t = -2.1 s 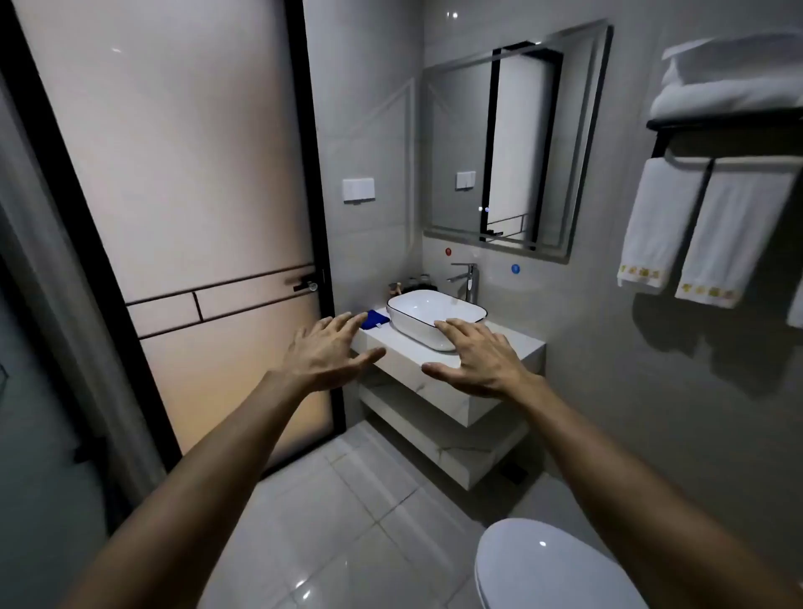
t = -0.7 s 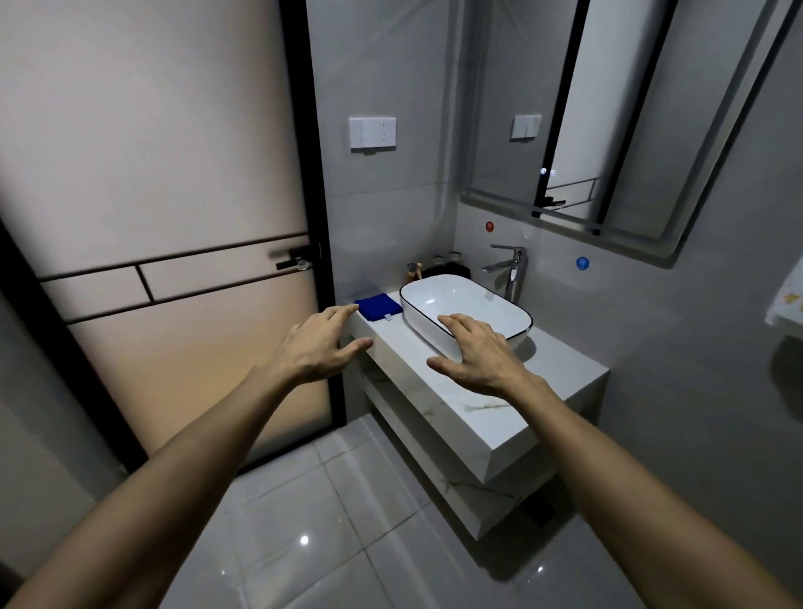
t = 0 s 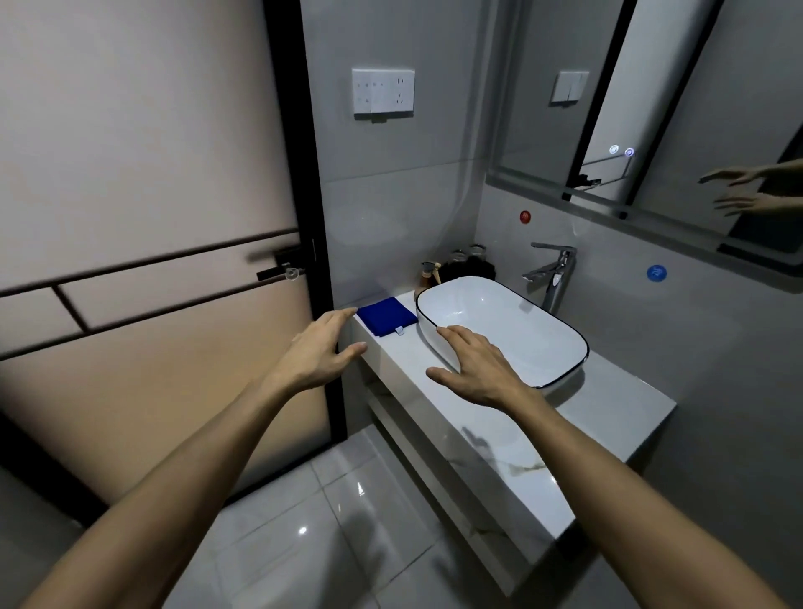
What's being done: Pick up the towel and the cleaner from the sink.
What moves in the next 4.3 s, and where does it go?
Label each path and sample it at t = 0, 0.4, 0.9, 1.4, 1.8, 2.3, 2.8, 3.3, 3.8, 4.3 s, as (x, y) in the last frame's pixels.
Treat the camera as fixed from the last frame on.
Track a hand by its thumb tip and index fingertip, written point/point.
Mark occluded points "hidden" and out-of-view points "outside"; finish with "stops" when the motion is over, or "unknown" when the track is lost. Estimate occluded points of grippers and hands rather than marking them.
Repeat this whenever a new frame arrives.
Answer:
blue towel: (386, 315) (386, 315) (386, 315) (386, 315) (387, 314) (384, 319) (384, 287) (398, 253) (401, 251) (390, 249)
left hand: (366, 342)/(353, 304) (353, 309)/(350, 283) (360, 290)/(356, 277) (354, 277)/(352, 273) (357, 277)/(359, 274) (357, 280)/(360, 280) (362, 252)/(367, 264) (382, 221)/(393, 237) (389, 218)/(396, 227) (386, 214)/(387, 225)
right hand: (429, 367)/(441, 325) (406, 332)/(417, 304) (395, 306)/(400, 290) (376, 316)/(385, 303) (363, 329)/(377, 311) (382, 333)/(381, 326) (392, 264)/(386, 266) (411, 224)/(402, 227) (419, 233)/(415, 233) (402, 236)/(412, 240)

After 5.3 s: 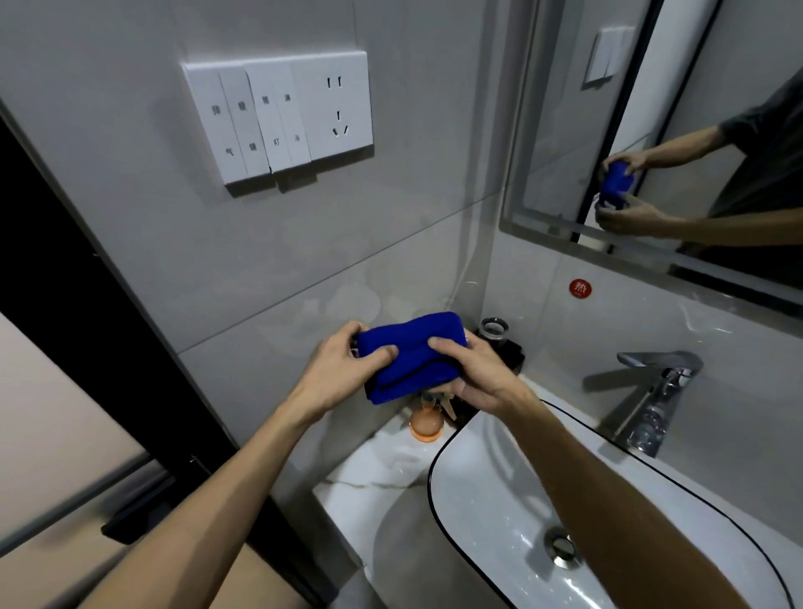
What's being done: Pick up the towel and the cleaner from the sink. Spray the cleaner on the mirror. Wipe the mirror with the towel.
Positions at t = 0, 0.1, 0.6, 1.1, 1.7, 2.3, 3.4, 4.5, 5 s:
blue towel: (412, 357) (415, 352) (455, 359) (481, 354) (487, 351) (538, 338) hidden hidden hidden
orange spray bottle: (428, 416) (428, 416) (428, 416) (428, 416) (428, 412) (450, 374) outside hidden hidden
left hand: (393, 350)/(379, 348) (404, 339)/(386, 340) (467, 352)/(441, 350) (415, 366)/(417, 365) (430, 403)/(427, 390) (458, 352)/(456, 354) unknown
right hand: (427, 346)/(424, 333) (429, 340)/(424, 334) (479, 331)/(424, 352) (506, 314)/(483, 327) (509, 319)/(485, 331) (552, 313)/(527, 317) unknown

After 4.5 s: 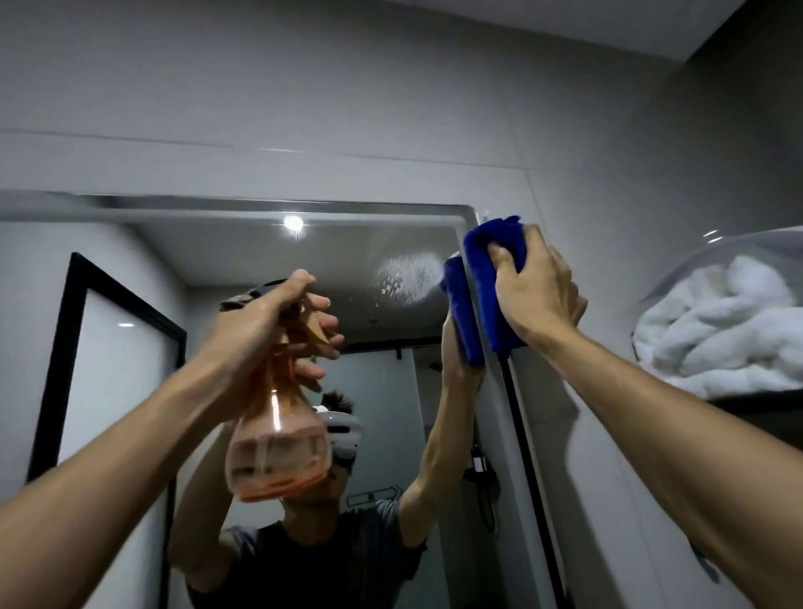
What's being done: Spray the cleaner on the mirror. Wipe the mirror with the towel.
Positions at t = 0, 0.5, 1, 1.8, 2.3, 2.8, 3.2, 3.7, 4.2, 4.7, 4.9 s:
blue towel: (497, 284) (371, 277) (456, 223) (486, 250) (363, 285) (390, 306) (388, 305) (322, 244) (204, 376) (233, 228) (137, 313)
orange spray bottle: (276, 408) (214, 407) (223, 413) (224, 418) (226, 419) (54, 443) outside outside outside outside outside
left hand: (313, 272)/(332, 302) (213, 274)/(257, 296) (226, 285)/(269, 303) (222, 288)/(269, 307) (224, 290)/(271, 308) (83, 261)/(140, 299) outside/(61, 327) outside outside/(4, 351) outside/(12, 352) outside/(2, 352)
right hand: (502, 239)/(512, 235) (352, 286)/(369, 249) (431, 204)/(454, 180) (469, 225)/(491, 210) (351, 296)/(364, 259) (373, 314)/(393, 281) (368, 306)/(394, 279) (289, 218)/(322, 192) (187, 393)/(204, 335) (192, 218)/(225, 180) (107, 327)/(123, 272)

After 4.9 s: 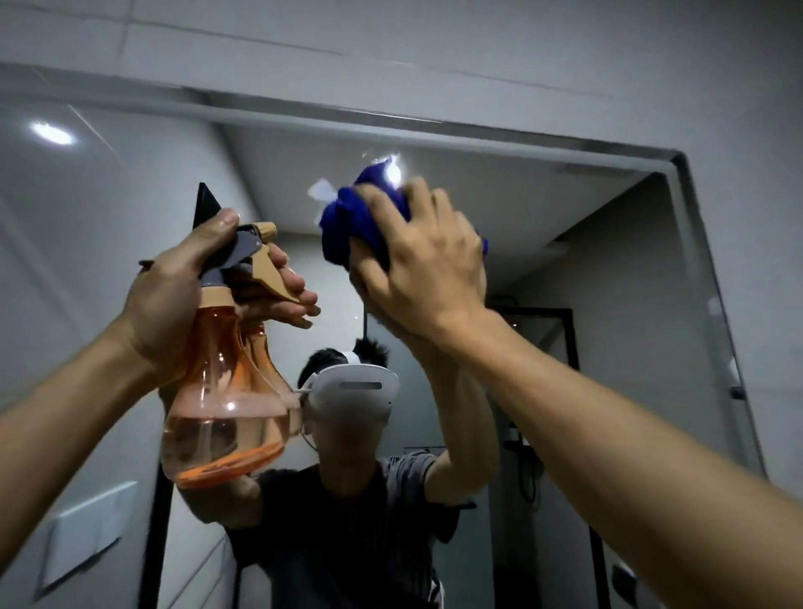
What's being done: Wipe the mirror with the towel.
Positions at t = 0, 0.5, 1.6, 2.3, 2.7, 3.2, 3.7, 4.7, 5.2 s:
blue towel: (383, 231) (532, 214) (418, 305) (418, 220) (227, 152) (333, 166) (191, 239) (335, 207) (279, 163)
orange spray bottle: (222, 369) (233, 371) (20, 375) outside outside outside outside outside outside
left hand: (241, 215)/(290, 251) (237, 216)/(289, 259) (80, 177)/(153, 245) outside/(68, 286) outside/(68, 291) outside/(66, 293) outside/(66, 285) outside outside
right hand: (360, 241)/(371, 188) (514, 209)/(541, 170) (398, 321)/(423, 277) (392, 205)/(428, 179) (190, 160)/(214, 109) (309, 162)/(338, 120) (157, 266)/(178, 209) (306, 213)/(335, 168) (245, 156)/(282, 115)

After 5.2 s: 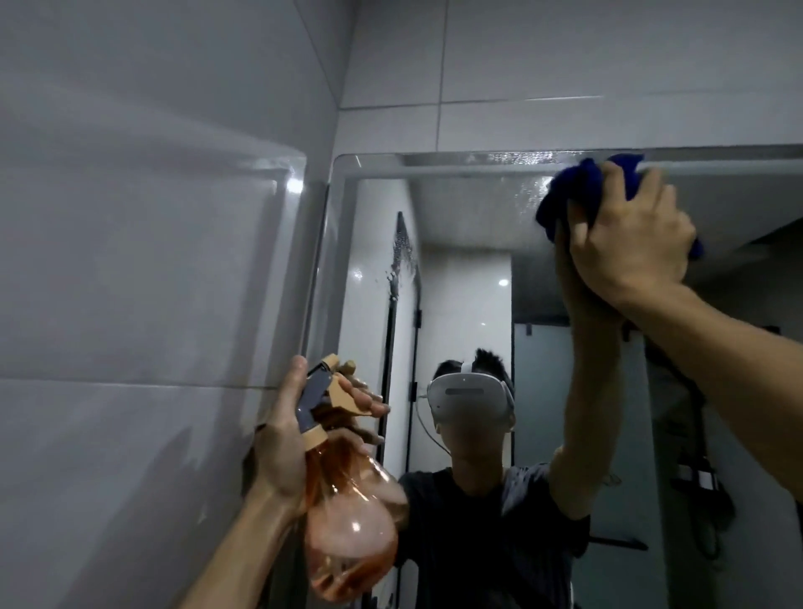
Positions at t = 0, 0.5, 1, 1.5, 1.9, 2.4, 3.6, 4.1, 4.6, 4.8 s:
blue towel: (605, 208) (352, 259) (441, 152) (373, 300) (500, 166) (468, 275) outside outside outside outside
orange spray bottle: (340, 490) (316, 498) (323, 491) (320, 494) (319, 494) (362, 505) outside outside outside outside
left hand: (310, 353)/(367, 386) (300, 354)/(357, 382) (297, 358)/(362, 395) (299, 356)/(356, 394) (299, 357)/(359, 385) (348, 356)/(410, 396) outside outside outside outside
right hand: (576, 206)/(610, 166) (326, 283)/(335, 235) (415, 152)/(438, 122) (357, 331)/(355, 278) (470, 164)/(496, 130) (447, 292)/(450, 254) outside outside outside outside

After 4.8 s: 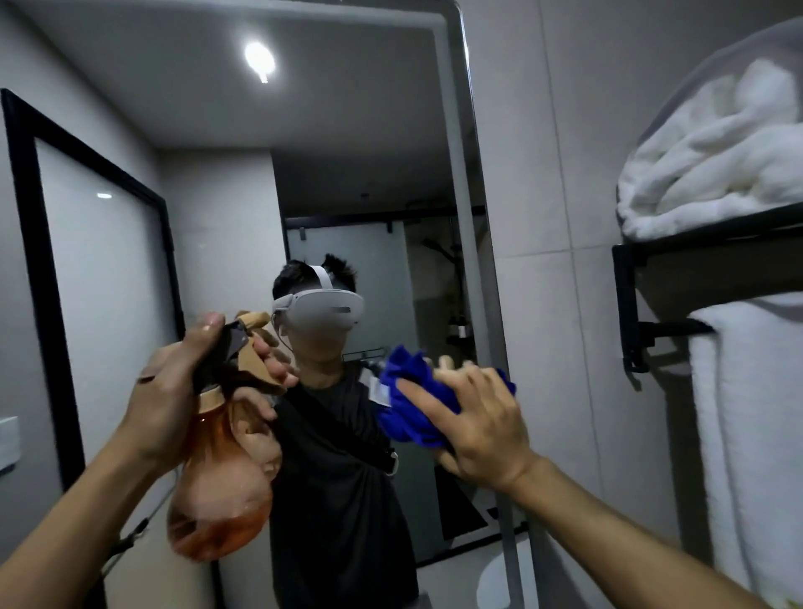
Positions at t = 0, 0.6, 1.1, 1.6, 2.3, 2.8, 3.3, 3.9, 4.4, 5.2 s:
blue towel: (429, 402) (371, 267) (478, 231) (389, 342) (389, 336) (317, 277) (254, 430) (161, 395) (307, 233) (145, 406)
orange spray bottle: (218, 447) (224, 448) (224, 446) (227, 449) outside outside outside outside outside outside
left hand: (222, 311)/(277, 342) (224, 315)/(275, 347) (226, 311)/(277, 337) (224, 310)/(274, 346) outside outside outside outside outside outside
right hand: (419, 417)/(408, 368) (349, 297)/(360, 241) (460, 235)/(484, 197) (370, 366)/(379, 312) (377, 353)/(399, 308) (282, 288)/(323, 247) (253, 453)/(230, 399) (152, 422)/(132, 357) (277, 233)/(318, 197) (121, 429)/(132, 366)

